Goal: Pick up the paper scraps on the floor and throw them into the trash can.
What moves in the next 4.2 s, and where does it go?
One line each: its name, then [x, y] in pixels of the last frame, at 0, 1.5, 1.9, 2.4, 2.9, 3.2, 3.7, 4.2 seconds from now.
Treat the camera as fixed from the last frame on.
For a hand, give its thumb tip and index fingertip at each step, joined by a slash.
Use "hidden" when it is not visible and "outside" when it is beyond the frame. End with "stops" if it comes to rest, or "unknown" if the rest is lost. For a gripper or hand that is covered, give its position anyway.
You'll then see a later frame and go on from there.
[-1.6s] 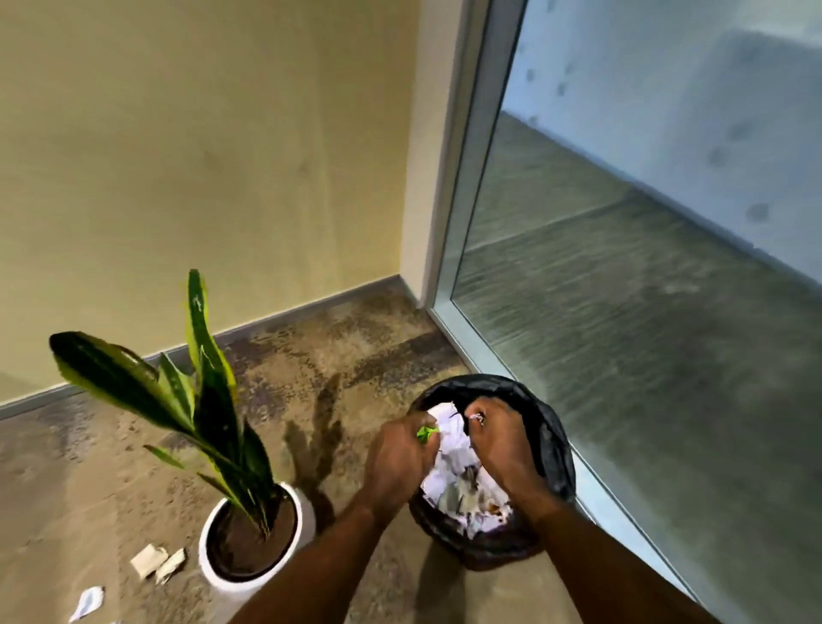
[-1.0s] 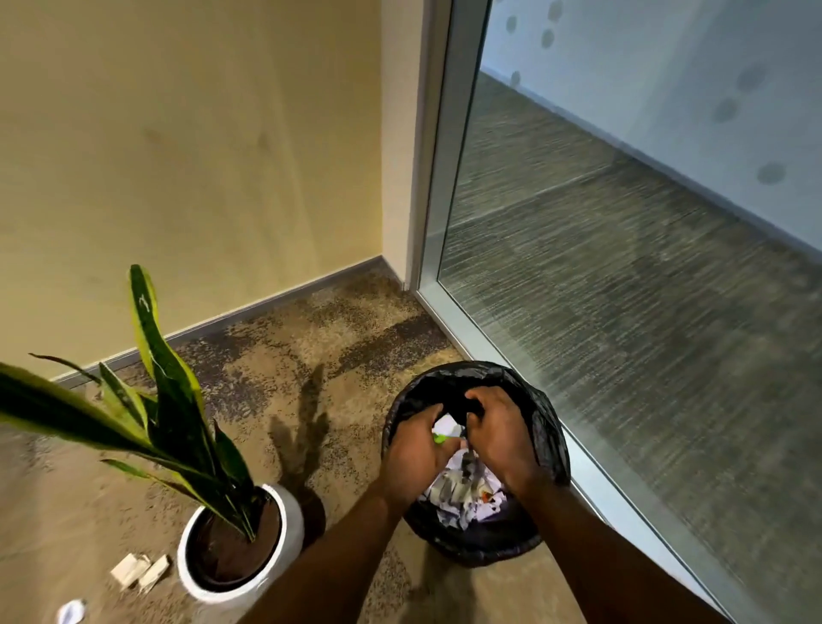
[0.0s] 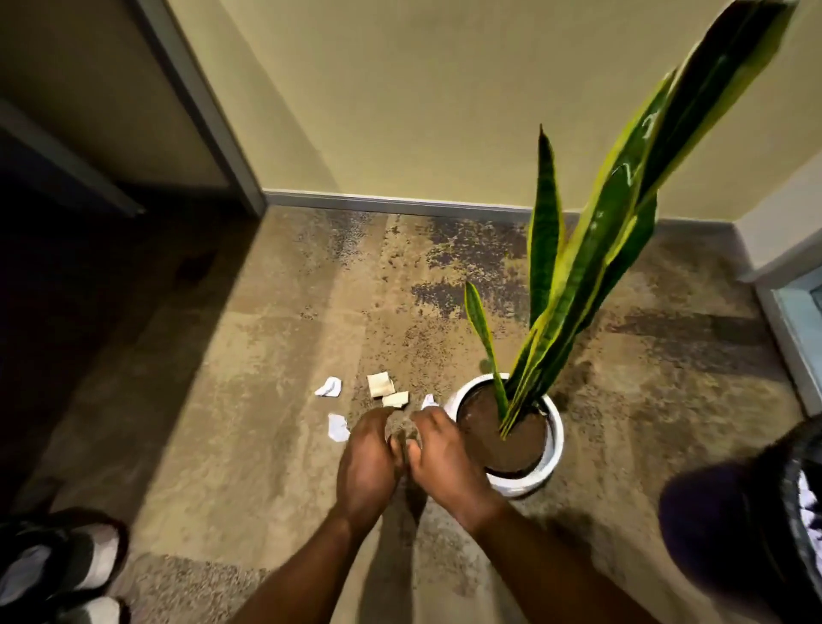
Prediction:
square beige paper scrap: [380, 383] [380, 383] [384, 383] [373, 387] [375, 384] [387, 378] [395, 371] [399, 360]
folded beige paper scrap: [396, 400] [402, 389] hidden hidden hidden hidden hidden [401, 421]
crumpled white paper scrap: [329, 387] [342, 404] [342, 404] [357, 420] [359, 423] [362, 423] [362, 423] [390, 387]
small white paper scrap: [429, 401] hidden hidden hidden hidden hidden hidden [404, 374]
left hand: [391, 437]/[394, 407] [333, 420]/[348, 401] [337, 415]/[344, 410] [349, 427]/[365, 423] [346, 433]/[362, 436] [348, 435]/[361, 438] [351, 427]/[364, 431] [375, 394]/[387, 377]
right hand: [413, 439]/[411, 415] [406, 407]/[407, 386] [391, 393]/[380, 378] [398, 401]/[388, 380] [388, 409]/[373, 393] [392, 398]/[385, 389] [397, 395]/[389, 383] [404, 378]/[396, 355]

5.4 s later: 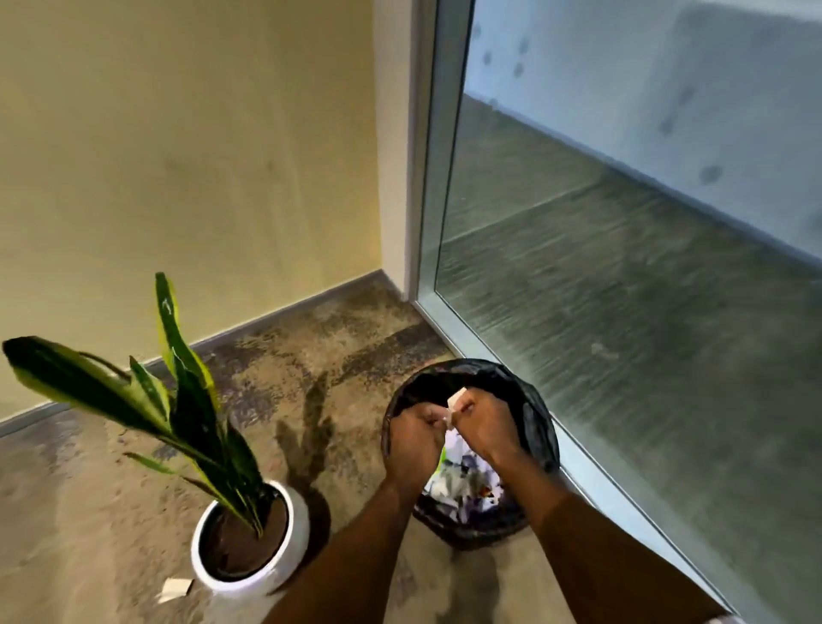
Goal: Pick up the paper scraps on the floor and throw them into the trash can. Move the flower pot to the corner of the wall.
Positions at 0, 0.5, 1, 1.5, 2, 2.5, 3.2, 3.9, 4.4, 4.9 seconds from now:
folded beige paper scrap: [175, 589] [175, 589] [175, 589] [175, 589] [178, 590] [179, 608] [363, 427] hidden hidden hidden
tiny pale paper scrap: hidden hidden hidden [191, 580] [193, 583] outside [376, 424] hidden hidden hidden
left hand: [436, 422]/[448, 418] [403, 432]/[418, 419] [202, 557]/[217, 544] [156, 612]/[158, 584] [181, 602]/[186, 576] outside [361, 422]/[358, 444] [361, 439]/[370, 446] [206, 558]/[199, 557] [209, 562]/[207, 550]
right hand: [450, 414]/[455, 418] [413, 420]/[404, 414] [229, 544]/[228, 536] outside/[178, 604] [203, 595]/[203, 581] [202, 622]/[197, 622] [391, 429]/[385, 433] [397, 399]/[394, 399] [277, 525]/[284, 494] [286, 518]/[275, 498]

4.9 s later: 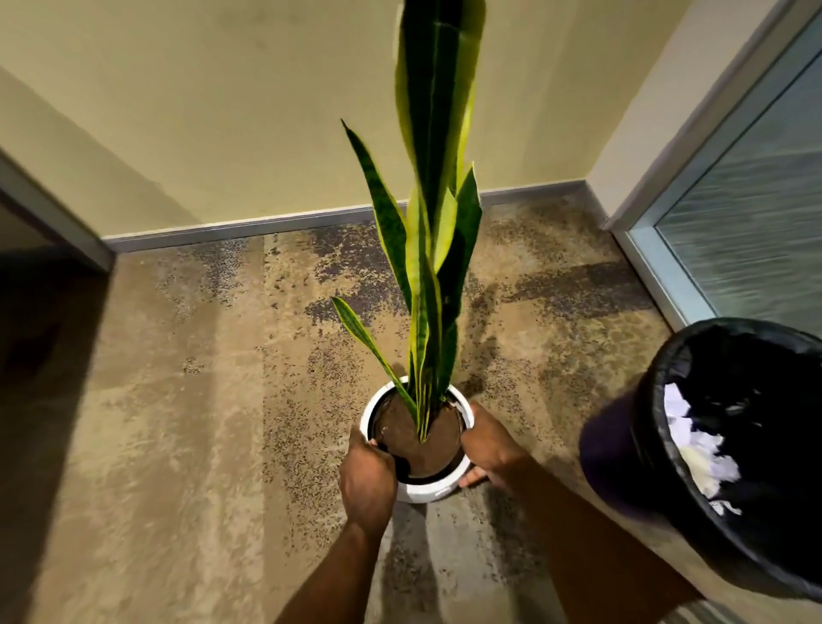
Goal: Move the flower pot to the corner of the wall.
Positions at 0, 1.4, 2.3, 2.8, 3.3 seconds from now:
snake plant in white pot: [417, 439] [490, 299] [569, 176] [550, 209] [554, 209]
left hand: [374, 449]/[369, 434] [454, 249]/[439, 266] [555, 137]/[540, 151] [523, 193]/[521, 191] [531, 194]/[522, 189]
right hand: [462, 435]/[446, 406] [535, 290]/[526, 274] [604, 179]/[602, 173] [577, 210]/[577, 206] [581, 210]/[583, 204]

